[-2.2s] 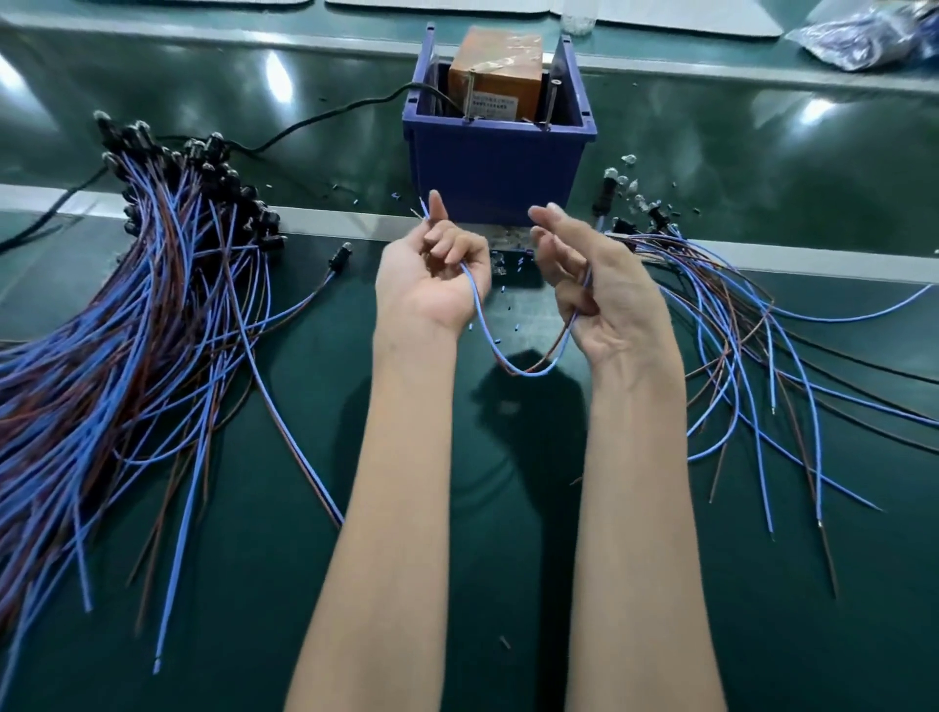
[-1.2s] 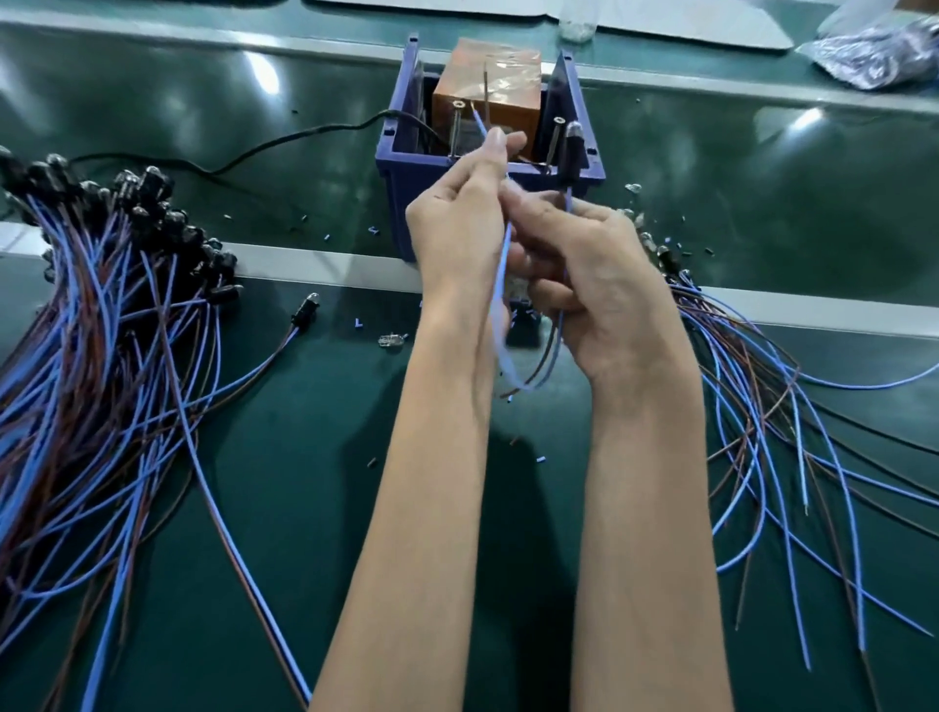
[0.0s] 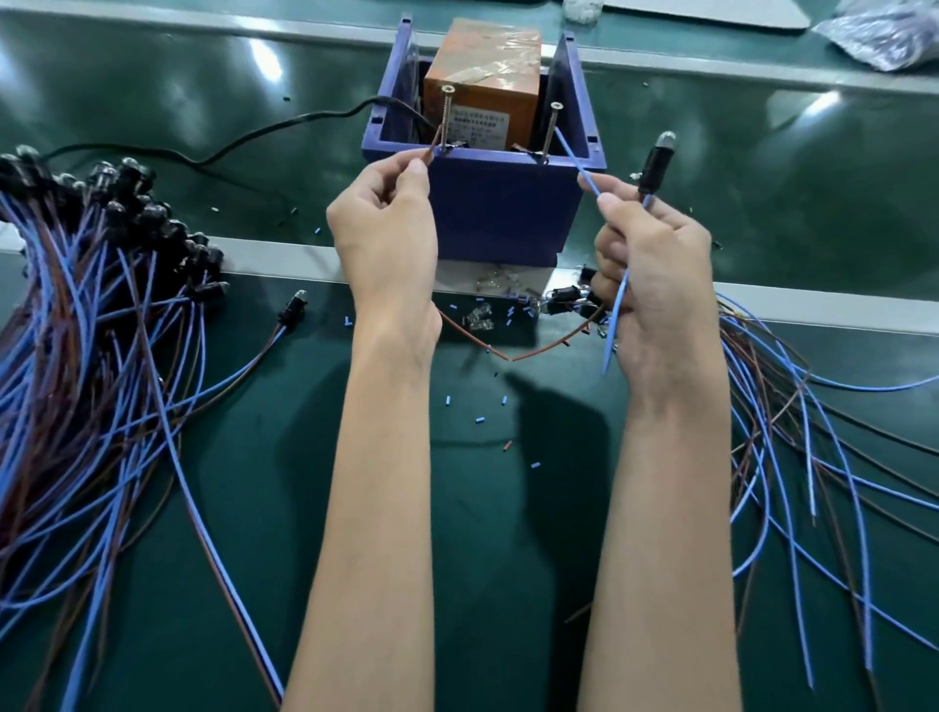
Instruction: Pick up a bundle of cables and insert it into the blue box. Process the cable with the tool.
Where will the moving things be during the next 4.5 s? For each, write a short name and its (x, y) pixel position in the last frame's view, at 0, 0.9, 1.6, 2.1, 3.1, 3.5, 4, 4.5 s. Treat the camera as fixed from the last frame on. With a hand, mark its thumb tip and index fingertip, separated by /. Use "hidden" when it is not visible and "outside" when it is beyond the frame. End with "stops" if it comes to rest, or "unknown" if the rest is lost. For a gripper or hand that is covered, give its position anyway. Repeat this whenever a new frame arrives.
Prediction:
blue and brown cable with bulb: (565, 339) (566, 340) (558, 373) (627, 389) (676, 438) hidden hidden hidden
blue and brown cable with bulb: (213, 389) (213, 389) (213, 389) (213, 389) (213, 382) (240, 388) (389, 318) (466, 391)
left hand: (413, 171)/(436, 156) (418, 176)/(440, 161) (491, 161)/(518, 211) (504, 232)/(495, 252) (295, 327)/(265, 301) (378, 288)/(405, 259) (502, 220)/(433, 207) (419, 179)/(329, 121)
right hand: (598, 205)/(579, 183) (591, 210)/(568, 193) (530, 237)/(521, 242) (688, 208)/(670, 231) (588, 280)/(566, 246) (390, 281)/(370, 306) (602, 191)/(540, 224) (557, 185)/(514, 245)

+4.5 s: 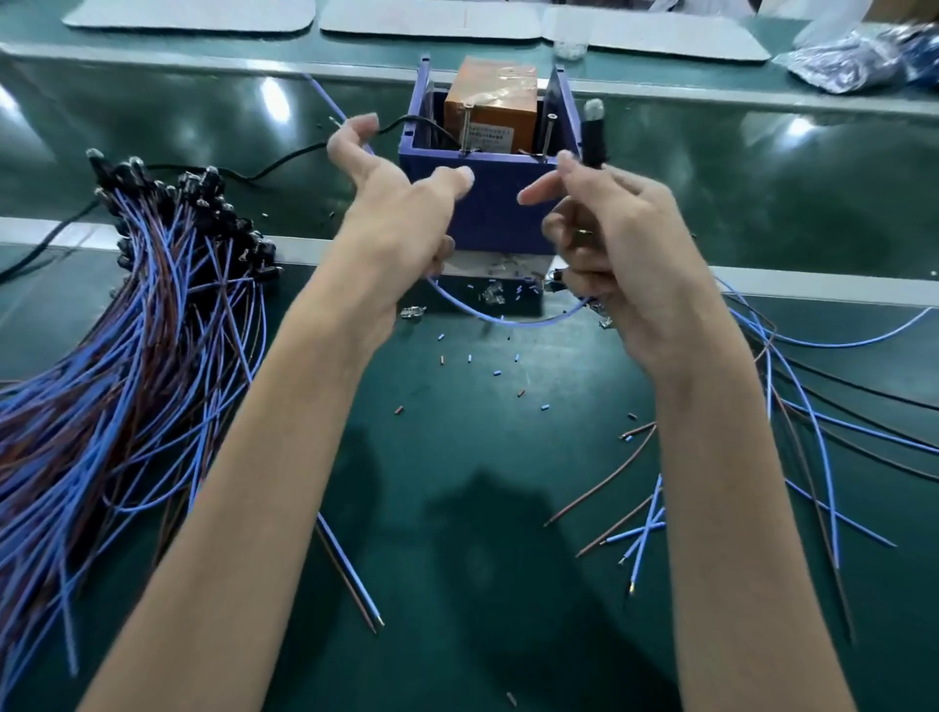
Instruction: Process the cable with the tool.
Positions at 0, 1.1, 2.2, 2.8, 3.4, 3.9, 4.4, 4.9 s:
blue and brown cable with bulb: (491, 319) (512, 470) (506, 486) (510, 482) (495, 479) (493, 449) (498, 372) (518, 287)
left hand: (452, 163)/(384, 124) (496, 362)/(530, 372) (483, 394)/(519, 409) (491, 389)/(529, 413) (457, 359)/(506, 369) (451, 302)/(462, 313) (429, 238)/(437, 247) (423, 193)/(436, 193)
right hand: (555, 160)/(525, 202) (534, 276)/(537, 291) (505, 291)/(512, 300) (527, 293)/(535, 307) (568, 269)/(522, 280) (453, 302)/(443, 308) (552, 229)/(549, 227) (586, 191)/(578, 182)

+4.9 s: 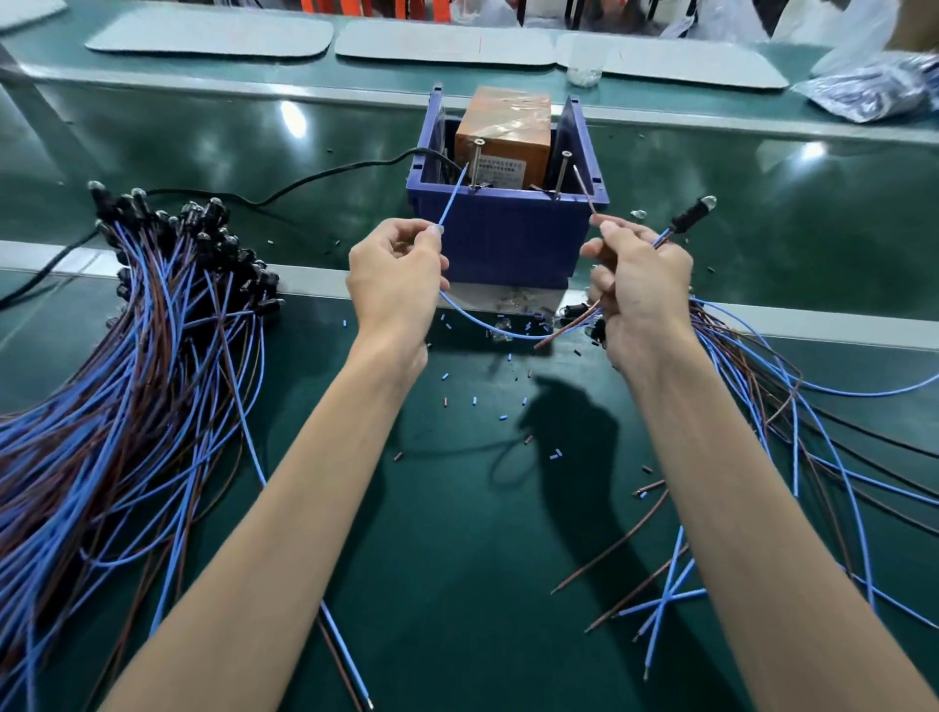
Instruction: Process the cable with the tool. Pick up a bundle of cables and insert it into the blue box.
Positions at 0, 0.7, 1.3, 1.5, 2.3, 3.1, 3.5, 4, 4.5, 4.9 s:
blue and brown cable with bulb: (528, 338) (527, 351) (524, 354) (527, 356) (647, 457) (690, 461) (685, 486) stops
blue and brown cable with bulb: hidden hidden hidden hidden hidden hidden (202, 358) (329, 326) (386, 352) (496, 355)
left hand: (429, 229)/(443, 231) (448, 237)/(461, 240) (451, 243)/(466, 246) (453, 243)/(469, 246) (559, 361)/(531, 233) (350, 319)/(324, 290) (267, 330)/(274, 298) (457, 286)/(486, 256) (547, 268)/(539, 231) (542, 327)/(521, 299)
right hand: (601, 229)/(594, 221) (584, 240)/(572, 235) (580, 247)/(570, 244) (580, 248)/(568, 245) (617, 268)/(589, 278) (611, 323)/(607, 290) (528, 323)/(516, 301) (478, 346)/(464, 316) (506, 332)/(490, 327) (634, 244)/(621, 272)

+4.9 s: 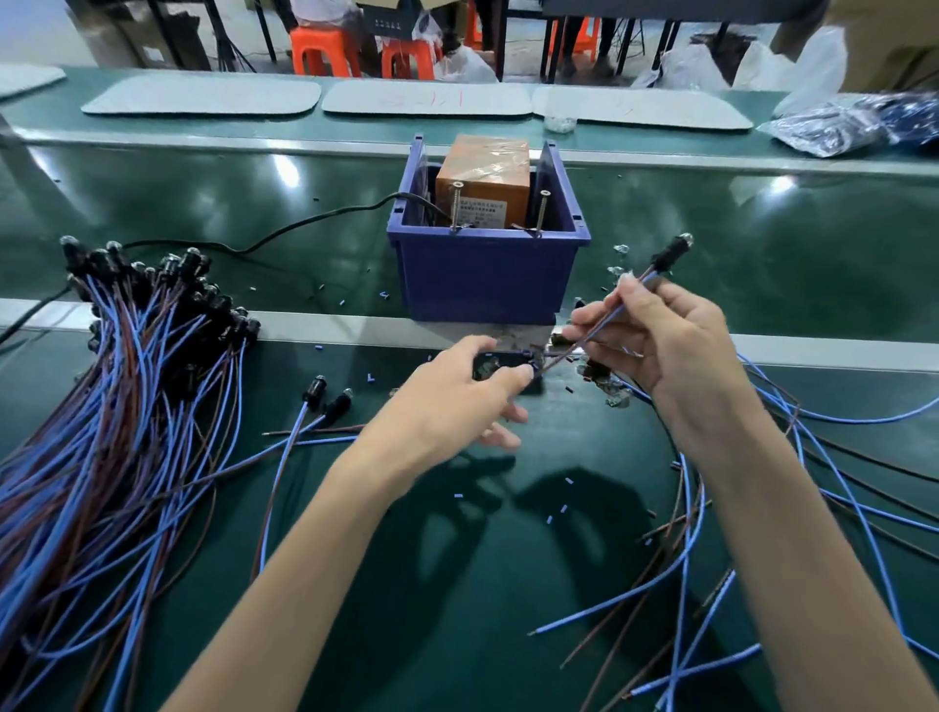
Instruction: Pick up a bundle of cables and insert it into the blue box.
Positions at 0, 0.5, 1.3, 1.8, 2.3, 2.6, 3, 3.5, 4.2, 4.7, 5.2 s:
blue and brown cable with bulb: (484, 393) (550, 404) (528, 465) (522, 475) (512, 494) (513, 493) (513, 488) (507, 493) (531, 479) (536, 488) (535, 492)
left hand: (530, 363)/(507, 335) (453, 315)/(428, 305) (503, 347)/(520, 387) (518, 333)/(534, 379) (529, 349)/(534, 378) (531, 356)/(531, 387) (528, 351)/(526, 381) (520, 352)/(517, 382) (518, 327)/(531, 360) (515, 293)/(533, 299) (515, 283)/(532, 279)
right hand: (618, 276)/(607, 304) (589, 297)/(584, 341) (566, 290)/(562, 316) (552, 316)/(561, 336) (532, 348)/(533, 359) (533, 352)/(540, 368) (538, 343)/(543, 361) (540, 344)/(541, 357) (601, 297)/(580, 286) (538, 304)/(501, 331) (483, 354)/(488, 352)

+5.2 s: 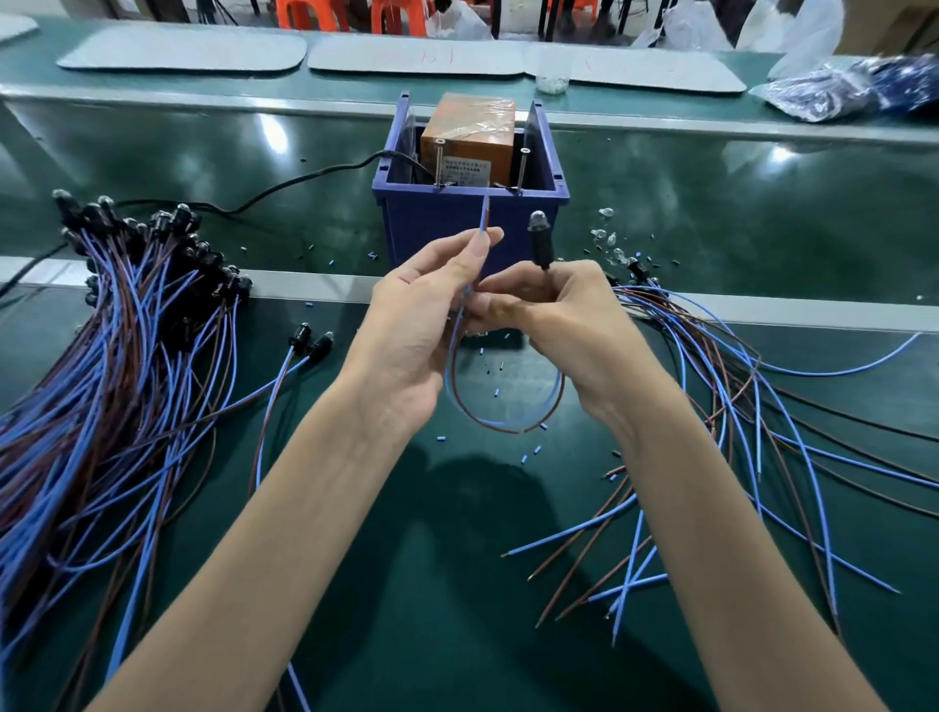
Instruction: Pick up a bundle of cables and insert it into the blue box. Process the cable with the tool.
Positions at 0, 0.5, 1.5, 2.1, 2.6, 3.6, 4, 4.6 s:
blue and brown cable with bulb: (506, 427) (502, 419) (506, 318) (511, 332) (519, 339) (520, 334) (521, 334) (530, 391)
left hand: (489, 234)/(506, 231) (430, 227)/(440, 226) (385, 191)/(393, 175) (379, 213)/(400, 188) (398, 216)/(416, 196) (397, 215)/(425, 200) (397, 216)/(422, 196) (454, 272)/(535, 224)
right hand: (460, 303)/(464, 301) (542, 260)/(529, 253) (592, 194)/(590, 169) (571, 225)/(550, 198) (565, 220)/(543, 206) (562, 230)/(531, 228) (563, 227)/(532, 225) (514, 248)/(500, 272)

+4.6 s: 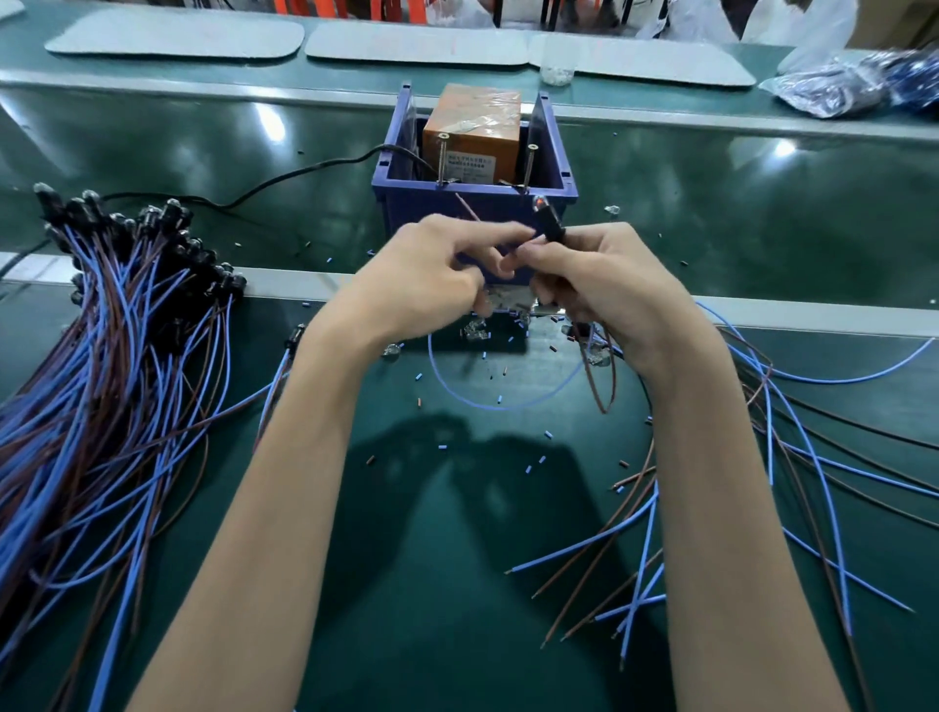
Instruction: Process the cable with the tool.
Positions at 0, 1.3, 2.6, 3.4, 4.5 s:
blue and brown cable with bulb: (536, 401) (661, 422) hidden hidden hidden
blue and brown cable with bulb: (264, 426) hidden (460, 359) (511, 219) (537, 365)
left hand: (457, 275)/(544, 226) (363, 335)/(352, 293) (493, 157)/(481, 159) (420, 209)/(385, 181) (505, 211)/(520, 266)
right hand: (521, 251)/(505, 276) (558, 308)/(575, 275) (521, 219)/(518, 229) (668, 176)/(641, 186) (590, 196)/(589, 203)

